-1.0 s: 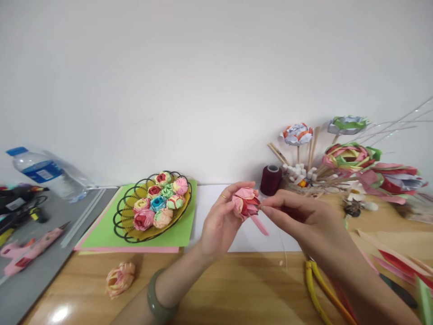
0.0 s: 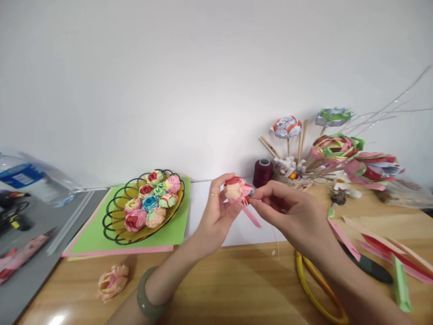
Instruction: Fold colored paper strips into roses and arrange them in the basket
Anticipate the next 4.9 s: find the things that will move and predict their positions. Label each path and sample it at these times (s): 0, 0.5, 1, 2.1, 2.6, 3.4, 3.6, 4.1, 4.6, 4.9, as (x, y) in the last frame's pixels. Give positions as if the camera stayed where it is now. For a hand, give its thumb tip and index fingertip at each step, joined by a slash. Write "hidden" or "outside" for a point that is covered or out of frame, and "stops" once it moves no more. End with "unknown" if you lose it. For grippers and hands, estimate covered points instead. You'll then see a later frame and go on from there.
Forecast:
left hand: (240, 201)/(235, 176) (243, 203)/(233, 179) (240, 199)/(232, 179) (245, 207)/(236, 181) (246, 207)/(235, 181) (246, 206)/(235, 181) (247, 211)/(237, 183) (235, 197)/(230, 177) (230, 193)/(234, 179) (228, 192)/(244, 179)
right hand: (252, 199)/(252, 206) (256, 195)/(251, 198) (255, 193)/(250, 199) (259, 193)/(268, 217) (253, 199)/(251, 212) (254, 201)/(253, 210) (252, 202)/(257, 214) (271, 194)/(259, 185) (262, 207)/(243, 192) (275, 199)/(263, 186)

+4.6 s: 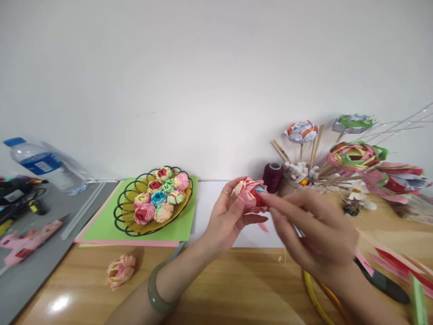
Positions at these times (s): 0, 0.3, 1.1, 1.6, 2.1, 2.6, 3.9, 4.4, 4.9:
pink and red paper rose: (250, 195) (254, 197) (257, 197) (259, 198) stops
left hand: (244, 194)/(246, 181) (241, 193)/(256, 181) (258, 215)/(252, 188) (260, 220)/(257, 192) (266, 222)/(259, 180) (266, 221)/(255, 181) (266, 213)/(253, 183) (266, 216)/(250, 184) (271, 223)/(254, 185)
right hand: (275, 211)/(259, 194) (290, 203)/(280, 189) (282, 208)/(272, 209) (276, 208)/(271, 211) (278, 210)/(269, 217) (280, 208)/(272, 213) (280, 206)/(267, 210) (276, 204)/(268, 215) (272, 205)/(270, 215)

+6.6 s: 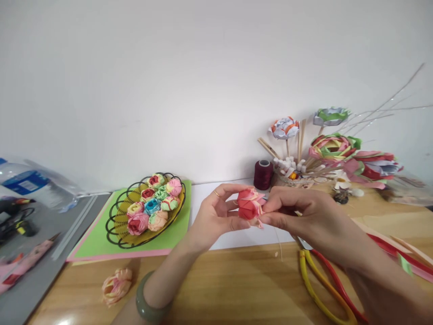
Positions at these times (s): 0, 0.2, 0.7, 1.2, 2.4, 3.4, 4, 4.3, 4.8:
pink and red paper rose: (250, 206) (250, 205) (250, 205) (245, 205) (239, 226) (241, 206) (245, 197) stops
left hand: (253, 225)/(246, 189) (253, 220)/(246, 188) (250, 213)/(247, 188) (235, 190)/(252, 189) (241, 196)/(250, 229) (228, 185)/(252, 200) (240, 199)/(242, 178) (237, 198)/(239, 176) (244, 210)/(236, 174)
right hand: (256, 211)/(261, 224) (259, 210)/(260, 223) (253, 217)/(265, 221) (266, 204)/(247, 206) (251, 219)/(255, 226) (253, 201)/(249, 206) (262, 198)/(260, 201) (264, 198)/(259, 201) (258, 201)/(257, 204)

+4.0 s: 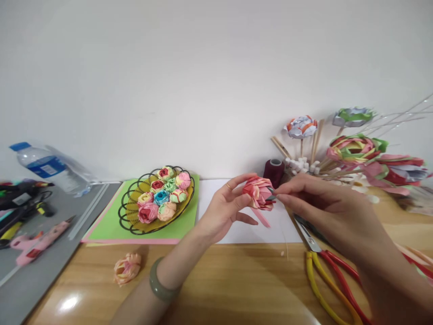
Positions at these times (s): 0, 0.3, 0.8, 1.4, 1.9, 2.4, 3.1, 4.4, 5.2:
pink and red paper rose: (258, 193) (260, 190) (257, 190) (259, 192) (261, 194) (259, 193) (262, 197) (259, 195) (255, 203)
left hand: (255, 196)/(256, 175) (251, 193)/(253, 172) (258, 206)/(250, 171) (256, 202)/(255, 174) (261, 208)/(257, 178) (264, 208)/(256, 179) (265, 214)/(259, 182) (250, 192)/(256, 179) (243, 186)/(265, 181)
right hand: (278, 195)/(274, 199) (279, 196)/(274, 198) (274, 198)/(271, 202) (279, 199)/(270, 203) (285, 196)/(277, 202) (274, 197)/(271, 204) (275, 202)/(280, 213) (281, 196)/(275, 201) (276, 204)/(268, 210)

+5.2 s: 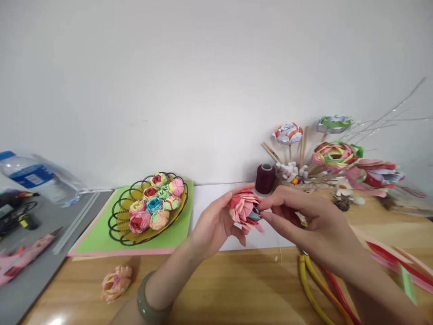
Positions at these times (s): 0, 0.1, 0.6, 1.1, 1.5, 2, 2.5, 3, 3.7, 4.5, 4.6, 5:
pink and red paper rose: (245, 209) (244, 205) (250, 203) (250, 201) (248, 199) (250, 204) (250, 208) (247, 204) (247, 200) stops
left hand: (233, 192)/(254, 186) (231, 190)/(252, 185) (252, 218)/(250, 188) (253, 219)/(248, 185) (253, 220)/(247, 185) (255, 227)/(251, 190) (256, 230)/(250, 194) (253, 223)/(247, 191) (249, 215)/(240, 187) (249, 216)/(236, 186) (249, 218)/(236, 187) (245, 211)/(245, 198)
right hand: (264, 209)/(257, 216) (265, 207)/(254, 209) (262, 206)/(262, 216) (271, 206)/(260, 207) (267, 204)/(258, 210) (263, 209)/(262, 222) (258, 214)/(263, 223) (259, 207)/(257, 215) (272, 202)/(262, 206) (280, 200)/(265, 196) (280, 198)/(269, 198) (266, 202)/(259, 206)

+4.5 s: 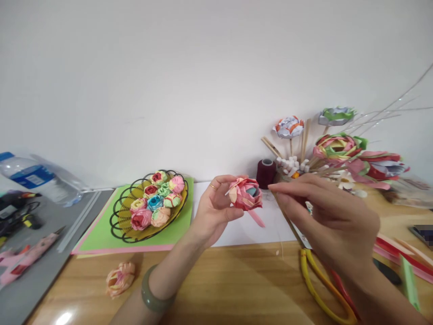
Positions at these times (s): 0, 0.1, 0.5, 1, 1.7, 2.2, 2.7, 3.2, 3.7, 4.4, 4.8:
pink and red paper rose: (245, 193) (245, 194) (247, 195) (246, 199) (247, 193) (248, 195) (249, 199) stops
left hand: (249, 211)/(235, 181) (249, 213)/(236, 183) (245, 206)/(245, 193) (241, 211)/(247, 205) (254, 212)/(243, 181) (256, 211)/(244, 185) (257, 217)/(246, 187) (258, 220)/(249, 190) (256, 218)/(247, 188) (256, 214)/(246, 187) (259, 218)/(249, 190)
right hand: (281, 194)/(265, 190) (280, 193)/(269, 193) (266, 197)/(259, 201) (261, 197)/(262, 210) (256, 194)/(255, 204) (267, 198)/(258, 206) (263, 199)/(265, 218) (259, 204)/(265, 218) (264, 200)/(264, 216) (268, 202)/(260, 212) (261, 204)/(261, 214)

